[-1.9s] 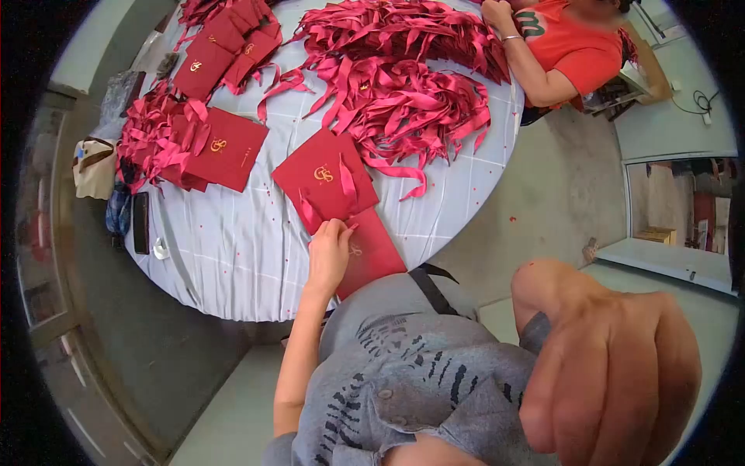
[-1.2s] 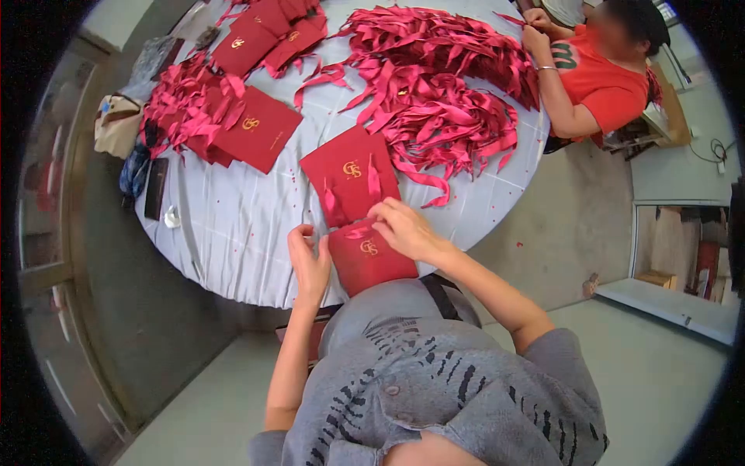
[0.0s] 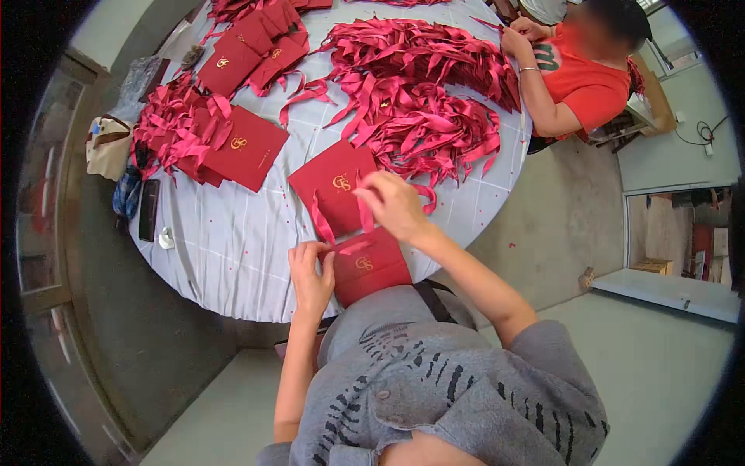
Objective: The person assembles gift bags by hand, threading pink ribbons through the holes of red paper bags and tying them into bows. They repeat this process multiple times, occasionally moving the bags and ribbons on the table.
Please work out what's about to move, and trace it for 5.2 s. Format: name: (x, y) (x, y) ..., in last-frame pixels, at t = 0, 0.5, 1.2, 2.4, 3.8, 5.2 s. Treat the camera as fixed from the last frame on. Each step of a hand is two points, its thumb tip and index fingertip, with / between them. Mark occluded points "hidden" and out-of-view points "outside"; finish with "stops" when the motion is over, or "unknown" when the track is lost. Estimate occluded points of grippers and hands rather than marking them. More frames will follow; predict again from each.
red paper gift bag with gold logo: (368, 267) (356, 253) (325, 258) (358, 258) (333, 257) (360, 266)
pink satin ribbon: (427, 196) (427, 196) (427, 196) (413, 210) (476, 218) (356, 252)
left hand: (329, 255)/(325, 250) (321, 261)/(318, 258) (364, 281)/(320, 238) (318, 256)/(314, 249) (299, 277)/(293, 265) (315, 260)/(321, 250)
right hand: (357, 195)/(367, 191) (382, 242)/(380, 231) (322, 281)/(326, 238) (418, 219)/(416, 215) (413, 202)/(416, 198) (343, 258)/(344, 251)

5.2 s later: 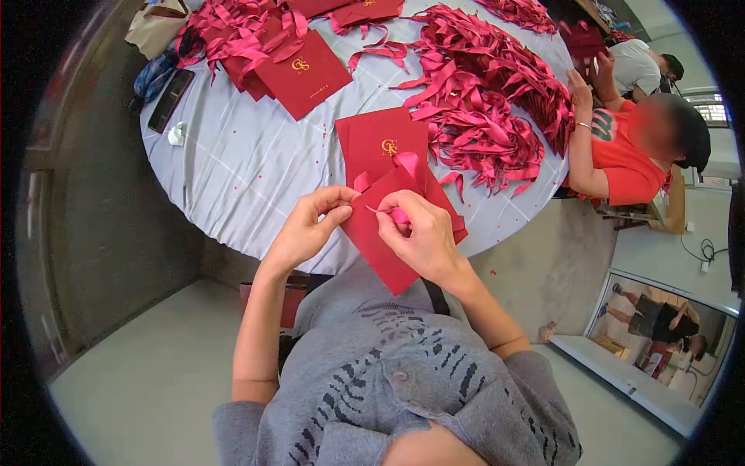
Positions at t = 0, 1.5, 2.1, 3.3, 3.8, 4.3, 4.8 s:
red paper gift bag with gold logo: (393, 233) (402, 241) (404, 238) (381, 226) (378, 219) (373, 222) (388, 218)
pink satin ribbon: (403, 217) (414, 227) (411, 225) (400, 243) (436, 272) (438, 279) (435, 250)
left hand: (349, 209)/(358, 202) (360, 218)/(369, 211) (367, 224)/(371, 217) (348, 222)/(354, 207) (359, 232)/(360, 215) (366, 227)/(366, 210) (371, 231)/(364, 215)
right hand: (384, 218)/(389, 211) (398, 224)/(406, 221) (395, 225)/(405, 224) (377, 207)/(383, 203) (362, 209)/(360, 205) (366, 204)/(365, 203) (343, 150)/(346, 147)

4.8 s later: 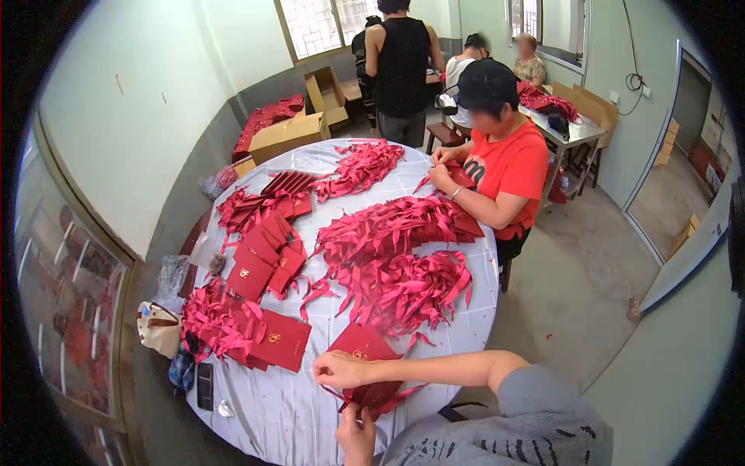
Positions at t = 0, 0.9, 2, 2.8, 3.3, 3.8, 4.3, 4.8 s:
red paper gift bag with gold logo: (372, 398) (367, 389) (369, 404) (368, 405) (368, 389) (375, 386) (358, 380) (365, 385)
pink satin ribbon: (390, 401) (374, 407) (399, 410) (398, 406) (335, 396) (354, 407) (353, 410) (346, 410)
left hand: (367, 411)/(357, 405) (356, 407)/(349, 403) (363, 416)/(357, 402) (364, 415)/(355, 400) (359, 409)/(353, 400) (355, 408)/(349, 400) (343, 385)/(335, 373) (344, 391)/(330, 381)
right hand: (318, 380)/(321, 377) (377, 416)/(376, 407) (346, 404)/(345, 397) (334, 397)/(334, 391) (364, 408)/(366, 398) (375, 416)/(373, 413) (357, 410)/(347, 404) outside

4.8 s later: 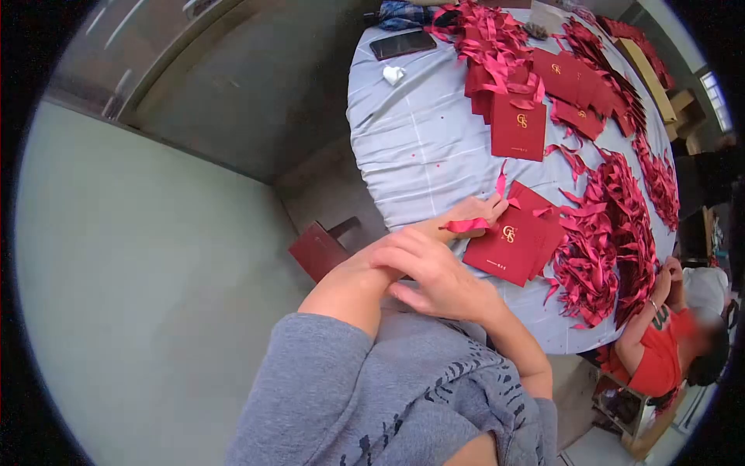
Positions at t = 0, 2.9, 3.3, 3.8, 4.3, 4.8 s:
red paper gift bag with gold logo: (508, 245) (507, 245) (501, 243) (548, 254) (548, 250) (529, 246)
pink satin ribbon: (468, 225) (458, 219) (455, 213) (492, 276) (517, 258) (512, 264)
left hand: (492, 219)/(502, 202) (496, 219)/(502, 206) (494, 207)/(502, 201) (529, 240)/(536, 233) (526, 241)/(529, 232) (510, 224)/(517, 221)
right hand: (391, 291)/(376, 263) (392, 268)/(380, 255) (452, 265)/(450, 252) (512, 267)/(540, 250) (510, 256)/(526, 250) (518, 288)/(515, 286)

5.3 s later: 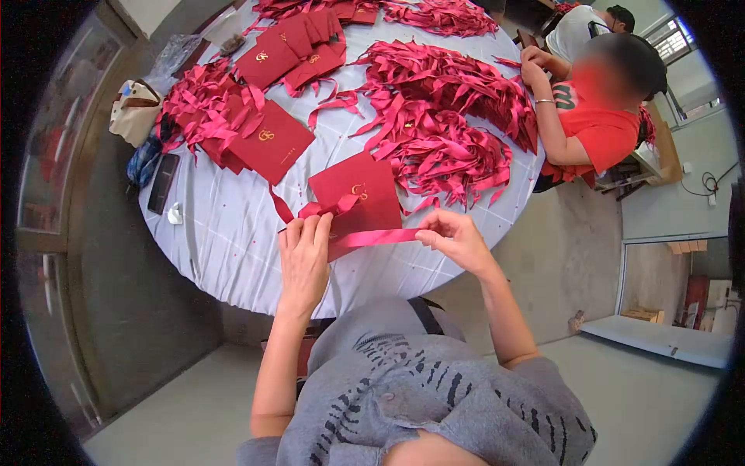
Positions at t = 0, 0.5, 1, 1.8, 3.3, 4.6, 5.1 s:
red paper gift bag with gold logo: (340, 231) (354, 235) (365, 273) (373, 277) (351, 260) (355, 267) (364, 262)
pink satin ribbon: (375, 238) (372, 253) (367, 284) (358, 291) (370, 287) (342, 239) (349, 236)
left hand: (319, 243)/(327, 216) (343, 222)/(344, 212) (347, 236)/(352, 232) (355, 244)/(363, 244) (350, 250)/(355, 229) (351, 267)/(351, 256) (357, 268)/(358, 260)
right hand: (418, 236)/(422, 233) (419, 220)/(416, 218) (387, 240)/(380, 240) (381, 251)/(386, 248) (363, 243)/(367, 239) (360, 247)/(360, 244) (349, 224)/(351, 221)

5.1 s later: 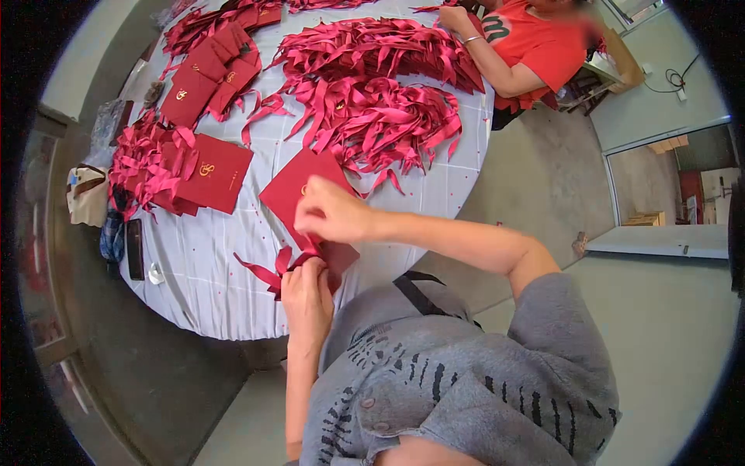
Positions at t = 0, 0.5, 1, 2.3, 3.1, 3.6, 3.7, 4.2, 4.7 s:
red paper gift bag with gold logo: (328, 263) (327, 260) (322, 268) (308, 261) (305, 266) (299, 265) (299, 266) (302, 266) (312, 273)
left hand: (323, 271)/(321, 264) (339, 272)/(324, 262) (334, 279)/(315, 261) (305, 259)/(301, 261) (309, 253)/(306, 253) (290, 270)/(289, 266) (287, 270)/(287, 265) (272, 256)/(265, 252) (288, 260)/(282, 256)
right hand: (301, 230)/(304, 226) (284, 204)/(289, 200) (321, 250)/(322, 240) (301, 222)/(301, 224) (303, 227)/(303, 226) (303, 222)/(304, 222) (299, 223)/(301, 222) (309, 227)/(311, 221) (304, 262)/(308, 253)

